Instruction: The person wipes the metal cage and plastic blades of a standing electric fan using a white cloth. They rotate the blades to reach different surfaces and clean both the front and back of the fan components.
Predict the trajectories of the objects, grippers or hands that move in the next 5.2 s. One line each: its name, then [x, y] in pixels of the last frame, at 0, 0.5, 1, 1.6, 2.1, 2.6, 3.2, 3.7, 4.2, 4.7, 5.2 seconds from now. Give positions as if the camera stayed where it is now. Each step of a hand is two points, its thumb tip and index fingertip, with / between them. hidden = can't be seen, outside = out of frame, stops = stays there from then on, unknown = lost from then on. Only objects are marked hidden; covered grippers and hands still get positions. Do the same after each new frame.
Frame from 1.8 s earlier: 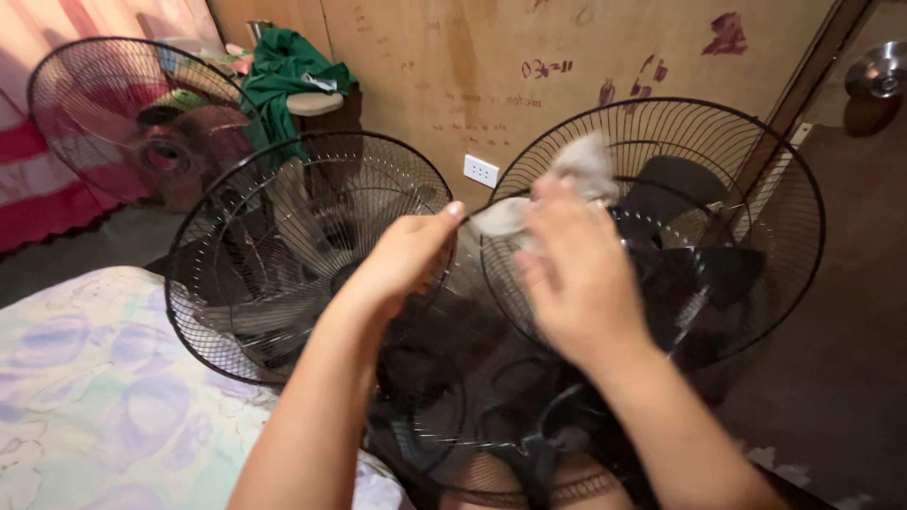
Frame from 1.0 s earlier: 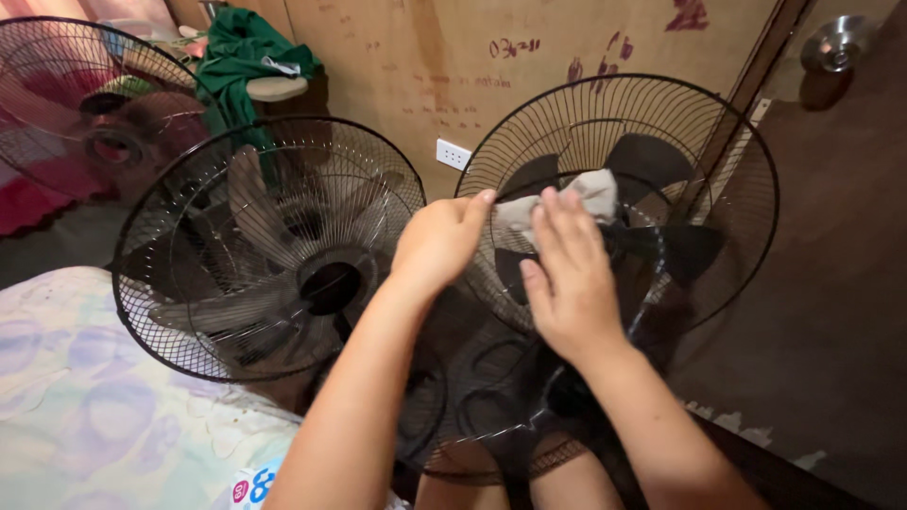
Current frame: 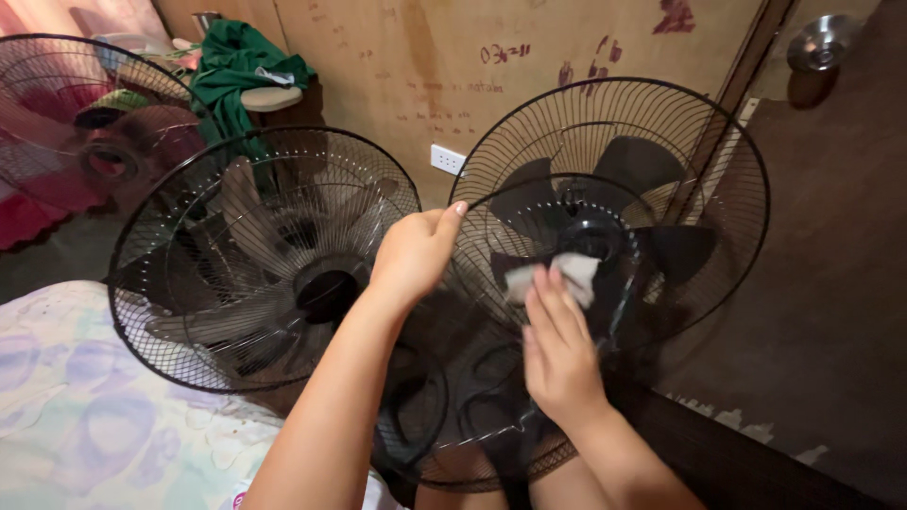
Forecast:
round black wire front fan grille: [513, 337] [546, 338] [542, 335] [497, 320] [506, 324] [493, 321] [457, 299] [439, 275] [459, 247] [452, 244] [471, 247]
crumpled grayish used wipe: [556, 278] [563, 158] [560, 153] [560, 306] [456, 262] [478, 327] [483, 344] [484, 307] [500, 329] [495, 375] [480, 434]
left hand: [458, 204]/[450, 234] [496, 208]/[490, 217] [400, 323]/[412, 369] [359, 255]/[370, 303] [372, 269]/[387, 315] [351, 269]/[367, 315] [283, 288]/[307, 328] [226, 351]/[258, 384] [266, 350]/[300, 373] [279, 356]/[314, 377] [296, 356]/[333, 378]
right hand: [531, 329]/[528, 290] [533, 236]/[518, 196] [547, 195]/[547, 174] [555, 338]/[536, 312] [412, 344]/[423, 275] [434, 405]/[444, 351] [475, 388]/[456, 359] [495, 347]/[473, 319] [514, 352]/[501, 325] [526, 377]/[505, 348] [496, 477]/[489, 454]

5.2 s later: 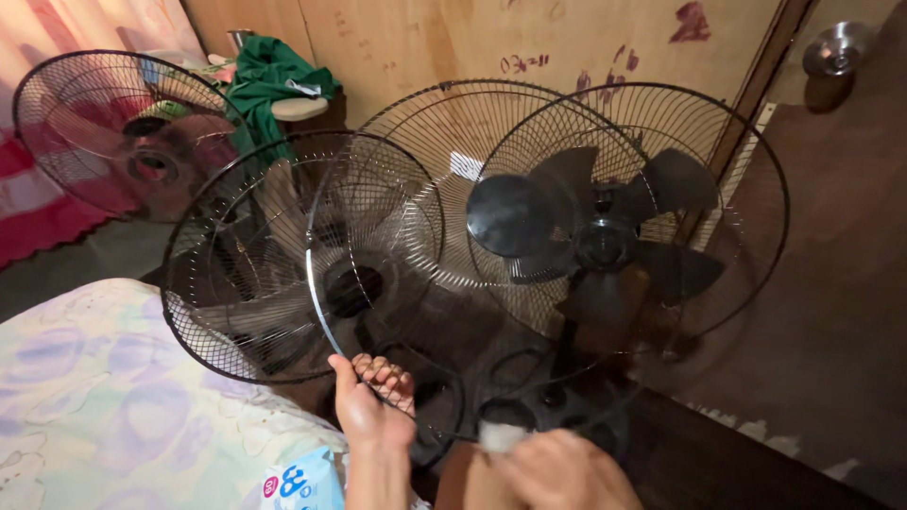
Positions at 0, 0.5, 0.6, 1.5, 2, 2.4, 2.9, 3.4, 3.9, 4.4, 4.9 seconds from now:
round black wire front fan grille: [496, 255] [491, 245] [486, 248] [482, 264] [495, 274] [492, 279] [482, 282] [474, 287] [471, 284] [473, 290] [479, 287]
crumpled grayish used wipe: [502, 436] [491, 413] [481, 415] [574, 362] [573, 257] [621, 269] [498, 294] [458, 223] [414, 253] [514, 294] [459, 304]
left hand: [328, 354]/[362, 376] [332, 361]/[367, 379] [325, 362]/[359, 383] [326, 371]/[358, 393] [335, 370]/[365, 393] [332, 377]/[362, 400] [329, 383]/[362, 404] [326, 398]/[360, 415] [319, 397]/[354, 415] [323, 400]/[357, 418] [326, 399]/[361, 418]
right hand: [517, 479]/[510, 456] [470, 471]/[460, 428] [472, 459]/[457, 432] [593, 388]/[583, 367] [595, 281]/[586, 264] [640, 296]/[636, 274] [536, 304]/[510, 290] [494, 255]/[466, 223] [460, 286]/[424, 270] [557, 307]/[527, 300] [449, 339]/[420, 316]

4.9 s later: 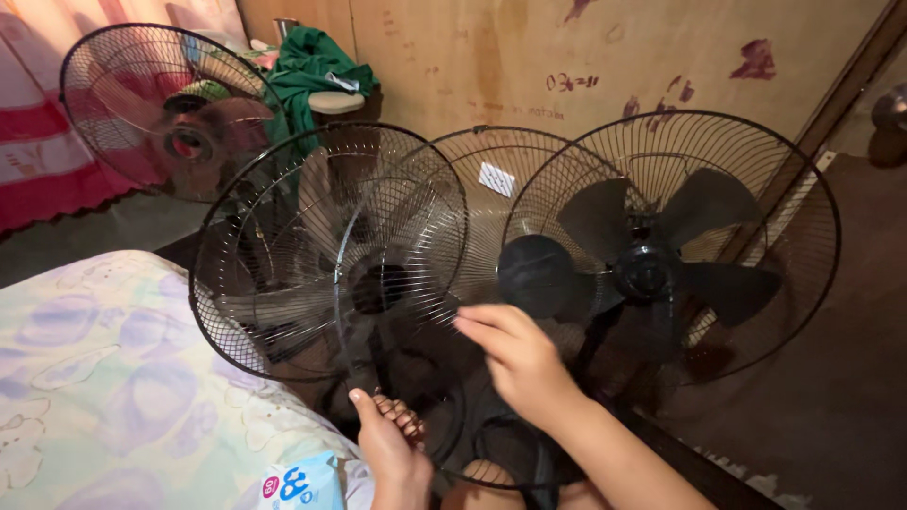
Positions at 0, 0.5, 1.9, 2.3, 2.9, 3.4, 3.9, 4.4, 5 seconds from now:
round black wire front fan grille: [514, 297] [520, 300] [530, 301] [524, 297] [526, 292] [805, 307] outside outside outside
crumpled grayish used wipe: [502, 313] [440, 318] [644, 333] [713, 346] [712, 386] outside hidden hidden hidden
left hand: [352, 393]/[385, 416] [360, 394]/[392, 415] [380, 392]/[412, 416] [383, 394]/[416, 417] [379, 383]/[411, 408] [536, 368]/[564, 387] outside/[881, 351] outside outside
right hand: [490, 347]/[464, 321] [402, 375]/[388, 353] [618, 382]/[607, 357] [710, 346]/[733, 310] [736, 344]/[712, 350] outside outside outside outside

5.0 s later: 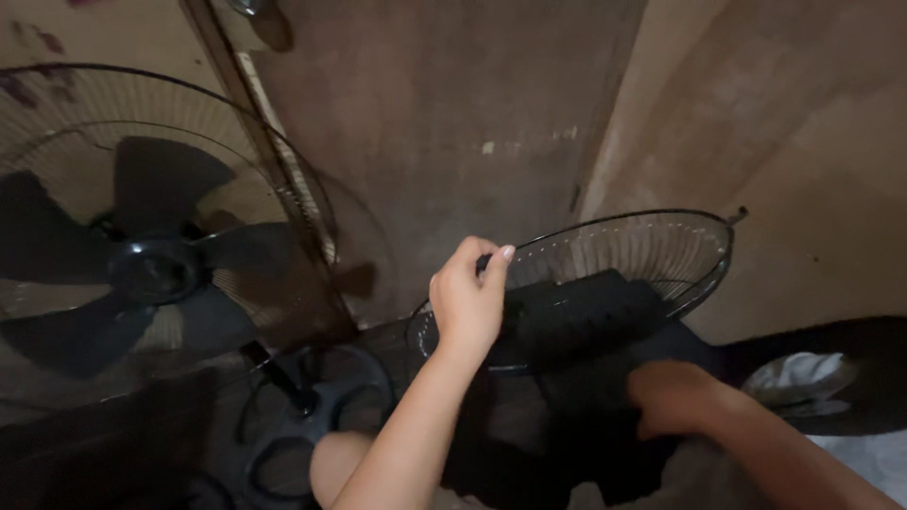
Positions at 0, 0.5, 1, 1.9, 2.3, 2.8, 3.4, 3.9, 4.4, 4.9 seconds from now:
round black wire front fan grille: [574, 295] [458, 245] [513, 247] [617, 292] [541, 277] [426, 265] stops
crumpled grayish used wipe: hidden hidden hidden hidden hidden [464, 318] [473, 326] [453, 319] [455, 326] [489, 335]
black plastic chair: [624, 361] [577, 328] [570, 287] [549, 299] stops
left hand: [509, 249]/[495, 256] [384, 228]/[374, 244] [392, 231]/[389, 244] [592, 350]/[587, 321] [430, 331]/[423, 316] [362, 362]/[359, 351] [395, 372]/[353, 359] [376, 384]/[358, 374] [381, 386]/[371, 374] [383, 383]/[372, 373]
right hand: [647, 431]/[645, 406] [509, 359]/[509, 360] [604, 358]/[593, 345] [681, 251]/[691, 245] [645, 222]/[646, 216] [462, 323]/[459, 299] [482, 319]/[484, 317] [458, 337]/[452, 326] [461, 320]/[459, 321] [490, 328]/[491, 334]

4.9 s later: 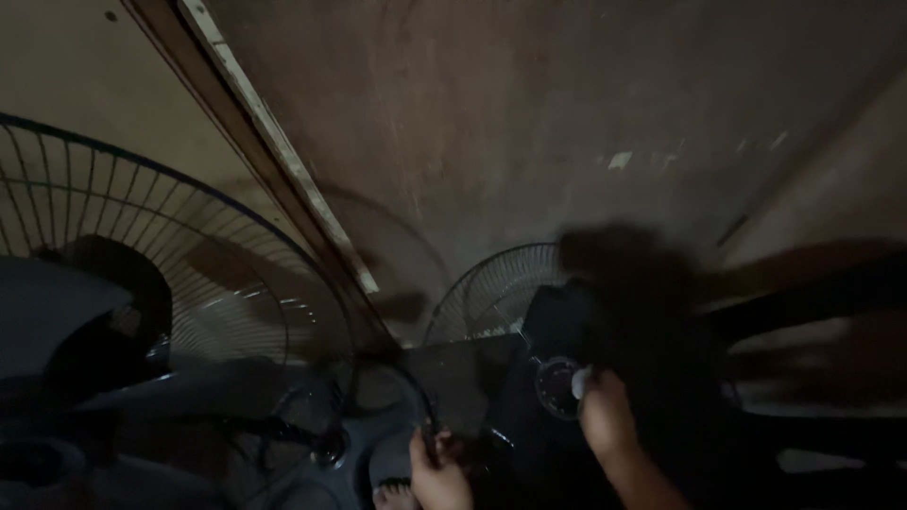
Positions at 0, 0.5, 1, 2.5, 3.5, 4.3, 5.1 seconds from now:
crumpled grayish used wipe: [581, 382] [552, 395] [469, 421] hidden hidden hidden hidden
clean white wipe: hidden hidden hidden hidden [231, 474] [47, 495] [32, 461]
black five-blade fan propeller: [35, 439] [35, 439] [35, 439] [35, 439] [35, 439] [45, 401] [47, 405]
black standing fan with rear wire cage: [120, 326] [120, 326] [120, 326] [120, 326] [120, 326] [120, 326] [50, 310]
black blade-locking knob: [28, 465] [28, 465] [28, 465] [28, 465] [28, 465] outside outside
left hand: [437, 435]/[423, 415] [446, 425]/[413, 410] [415, 485]/[412, 454] outside outside outside outside
right hand: [585, 375]/[582, 378] [552, 416]/[552, 405] [492, 430]/[483, 416] outside [212, 474]/[216, 457] outside/[65, 442] outside/[52, 425]

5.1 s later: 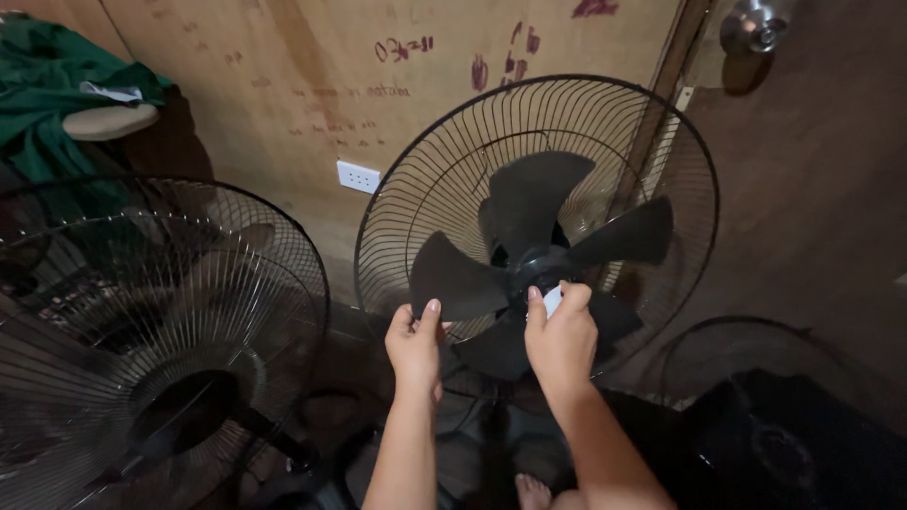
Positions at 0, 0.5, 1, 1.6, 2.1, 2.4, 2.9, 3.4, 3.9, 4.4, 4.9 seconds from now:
clean white wipe: [551, 300] [593, 281] [556, 288] [555, 321] [570, 346] [557, 351] [575, 363] [582, 361] [563, 354] stops
black five-blade fan propeller: [546, 280] [568, 272] [548, 262] [553, 270] stops
black standing fan with rear wire cage: [536, 238] [533, 234] [509, 230] [514, 239] stops
black blade-locking knob: [548, 290] [583, 274] [559, 265] [560, 274] [560, 283] [559, 279] [561, 279] stops
left hand: [435, 304]/[436, 310] [488, 322]/[500, 327] [467, 337]/[481, 338] [458, 338]/[473, 338] [454, 335]/[468, 332] [454, 334]/[469, 332] [452, 335]/[467, 335] [458, 334]/[473, 335] [454, 336]/[469, 335] stops
right hand: [533, 294]/[565, 288] [580, 269]/[600, 266] [567, 252]/[580, 255] [548, 296]/[574, 287] [569, 281]/[573, 295] [569, 282]/[573, 296] [549, 293]/[578, 271] [558, 296]/[580, 273] [568, 284]/[580, 287] [547, 295]/[580, 268] [559, 294]/[584, 291]

